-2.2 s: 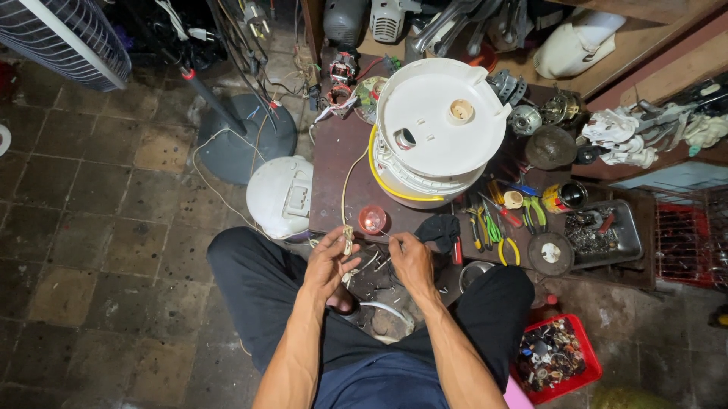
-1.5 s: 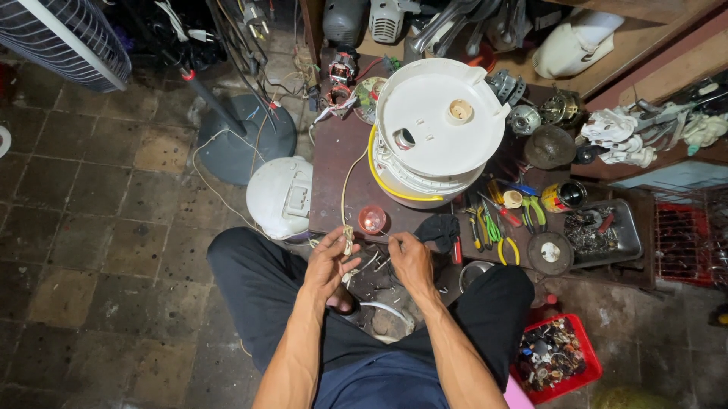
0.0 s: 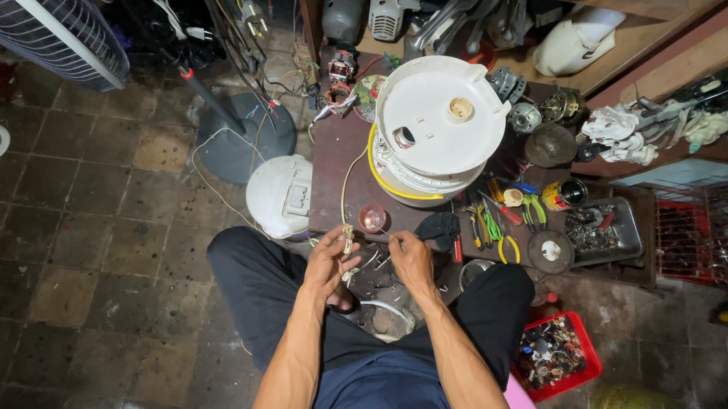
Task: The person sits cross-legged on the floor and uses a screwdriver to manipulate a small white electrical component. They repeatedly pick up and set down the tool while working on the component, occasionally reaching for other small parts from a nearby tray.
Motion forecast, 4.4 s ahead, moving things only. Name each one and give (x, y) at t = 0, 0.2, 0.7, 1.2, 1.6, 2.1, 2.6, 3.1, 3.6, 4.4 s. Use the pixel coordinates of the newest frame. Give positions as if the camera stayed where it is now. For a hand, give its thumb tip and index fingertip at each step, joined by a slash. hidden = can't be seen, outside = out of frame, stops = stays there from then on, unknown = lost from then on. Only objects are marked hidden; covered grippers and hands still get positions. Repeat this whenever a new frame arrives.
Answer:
small white electrical component with cord: (348, 237) (348, 238) (348, 238) (349, 238) (349, 238) (348, 237) (348, 238) (349, 238) (348, 239) (375, 269)
left hand: (343, 237)/(344, 229) (343, 237)/(344, 228) (343, 237)/(344, 229) (343, 237)/(344, 229) (344, 237)/(345, 230) (344, 238)/(346, 231) (344, 238)/(346, 231) (345, 237)/(345, 229) (345, 239)/(345, 231) (382, 248)/(390, 243)

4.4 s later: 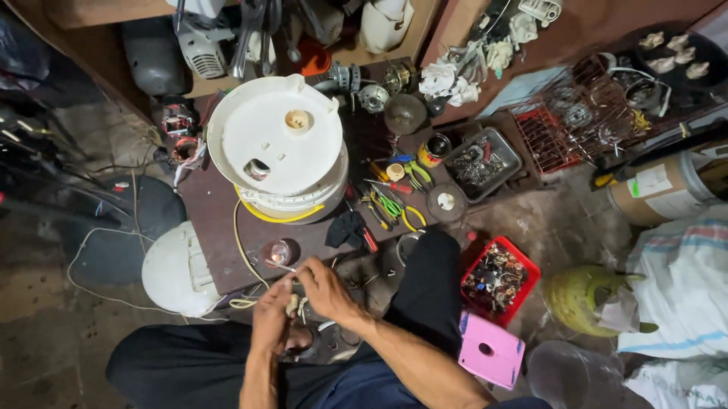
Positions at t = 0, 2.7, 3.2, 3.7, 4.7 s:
small white electrical component with cord: (292, 304) hidden hidden hidden (279, 347)
thin metal screwdriver rod: (283, 268) hidden hidden hidden (281, 323)
metal tray of screws: (481, 165) (476, 164) (485, 171) (451, 168) (395, 207)
right hand: (302, 268)/(299, 278) (458, 202)/(468, 199) (468, 214)/(474, 212) (470, 233)/(465, 213) (427, 257)/(430, 259)

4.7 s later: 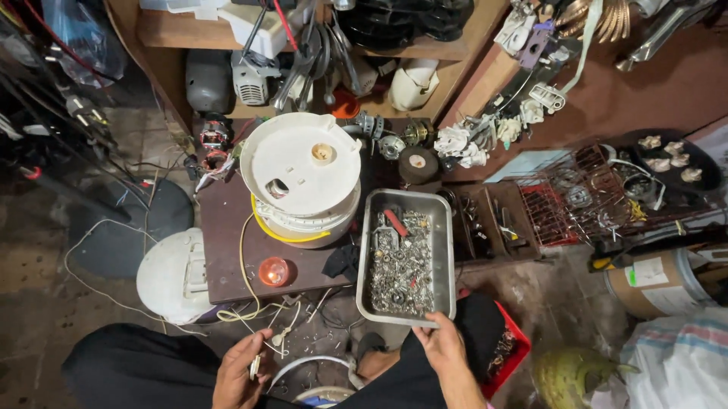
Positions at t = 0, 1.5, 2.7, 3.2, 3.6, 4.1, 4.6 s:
small white electrical component with cord: (255, 366) hidden hidden hidden hidden (280, 360) (308, 346)
thin metal screwdriver rod: (264, 342) hidden hidden hidden hidden (285, 335) (321, 328)
metal tray of screws: (406, 257) (423, 238) stops
open can with yellow and red label: (447, 226) (447, 226) (489, 185) (444, 160) stops
right hand: (428, 315)/(431, 318) (478, 262)/(477, 274) (480, 189)/(512, 165) (433, 164)/(460, 149) (450, 203)/(464, 200) (457, 217)/(453, 223) (334, 333)/(330, 328)

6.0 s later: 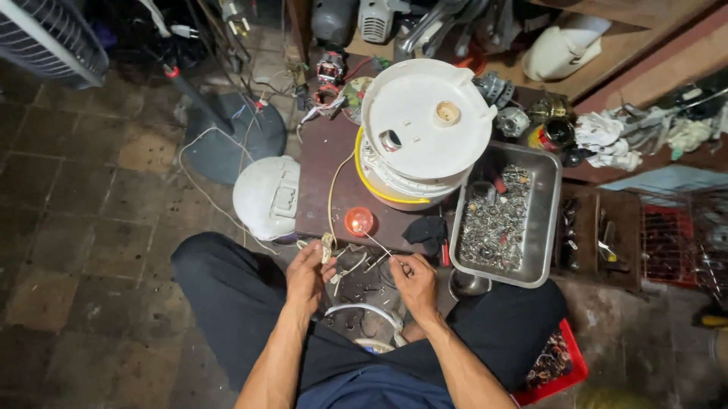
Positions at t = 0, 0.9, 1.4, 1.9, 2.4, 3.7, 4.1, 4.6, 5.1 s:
right hand: (393, 260)/(391, 259) (384, 256)/(385, 257) stops

